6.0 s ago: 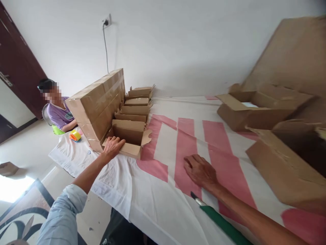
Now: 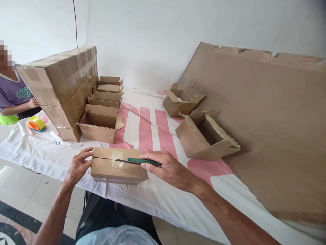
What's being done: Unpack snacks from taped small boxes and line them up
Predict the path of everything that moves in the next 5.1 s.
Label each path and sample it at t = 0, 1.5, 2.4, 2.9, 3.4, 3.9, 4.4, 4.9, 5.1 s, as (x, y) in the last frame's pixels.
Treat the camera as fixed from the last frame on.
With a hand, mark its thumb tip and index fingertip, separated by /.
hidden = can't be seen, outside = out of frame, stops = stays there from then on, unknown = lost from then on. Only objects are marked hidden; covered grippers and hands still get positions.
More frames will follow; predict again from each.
green utility knife: (140, 161) (120, 156) (173, 150) (168, 174) (191, 187) stops
left hand: (98, 159)/(98, 156) (97, 160)/(98, 156) (97, 160)/(97, 155) (98, 165)/(99, 151) (98, 176)/(100, 148) (100, 182)/(97, 143) (102, 182)/(97, 143) (105, 170)/(97, 145) (100, 165)/(97, 147)
right hand: (142, 162)/(138, 165) (123, 154)/(124, 156) (173, 153)/(166, 152) (167, 176)/(166, 172) (147, 166)/(142, 156) (133, 175)/(135, 144) (149, 156)/(146, 148) (142, 158)/(138, 151) (142, 159)/(138, 151)

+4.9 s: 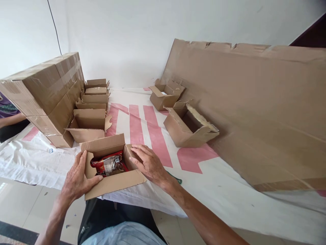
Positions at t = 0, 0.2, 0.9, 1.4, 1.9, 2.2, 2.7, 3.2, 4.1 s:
small cardboard box with taped flaps: (111, 167) (111, 167) (108, 167) (106, 171) (104, 170) (106, 171) (108, 176) (113, 169) (112, 178)
red snack packet with clear window: (110, 165) (110, 165) (110, 165) (102, 168) (100, 168) (101, 169) (107, 156) (115, 141) (117, 153)
left hand: (98, 173)/(88, 149) (92, 168)/(88, 151) (99, 183)/(88, 155) (102, 185)/(84, 156) (97, 182)/(86, 156) (97, 182)/(87, 156) (95, 180)/(86, 154) (100, 175)/(100, 161) (113, 151)/(113, 149)
right hand: (132, 156)/(128, 150) (132, 158)/(128, 150) (132, 159)/(129, 153) (113, 161)/(114, 162) (114, 161)/(109, 162) (113, 161)/(110, 163) (122, 144)/(121, 149) (132, 131)/(134, 135) (127, 146)/(120, 143)

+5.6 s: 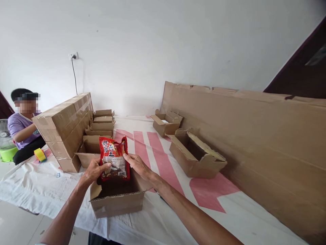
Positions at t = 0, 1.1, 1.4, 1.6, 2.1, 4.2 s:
small cardboard box with taped flaps: (118, 194) (118, 194) (118, 194) (118, 194) (118, 194) (123, 219)
red snack packet with clear window: (114, 159) (120, 170) (128, 176) (126, 176) (119, 155) (147, 128)
left hand: (112, 164)/(113, 164) (113, 167)/(112, 174) (122, 176)/(118, 183) (118, 173)/(120, 179) (116, 169)/(115, 165) outside/(137, 217)
right hand: (122, 153)/(118, 159) (129, 161)/(123, 166) (138, 170)/(132, 173) (137, 170)/(130, 175) (127, 149)/(122, 153) (155, 137)/(150, 137)

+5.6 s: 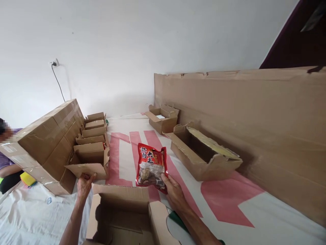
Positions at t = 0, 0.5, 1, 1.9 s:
red snack packet with clear window: (152, 167) (150, 168) (148, 168) (104, 180)
right hand: (159, 174)/(157, 175) (159, 174)/(155, 175) (158, 176)/(153, 175) (111, 179)/(116, 181)

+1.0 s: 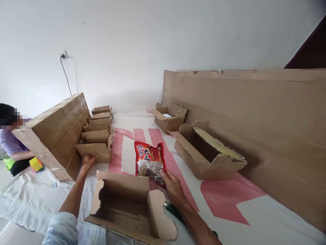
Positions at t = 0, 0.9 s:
red snack packet with clear window: (150, 162) (107, 170)
right hand: (159, 169)/(154, 169) (114, 169)/(118, 172)

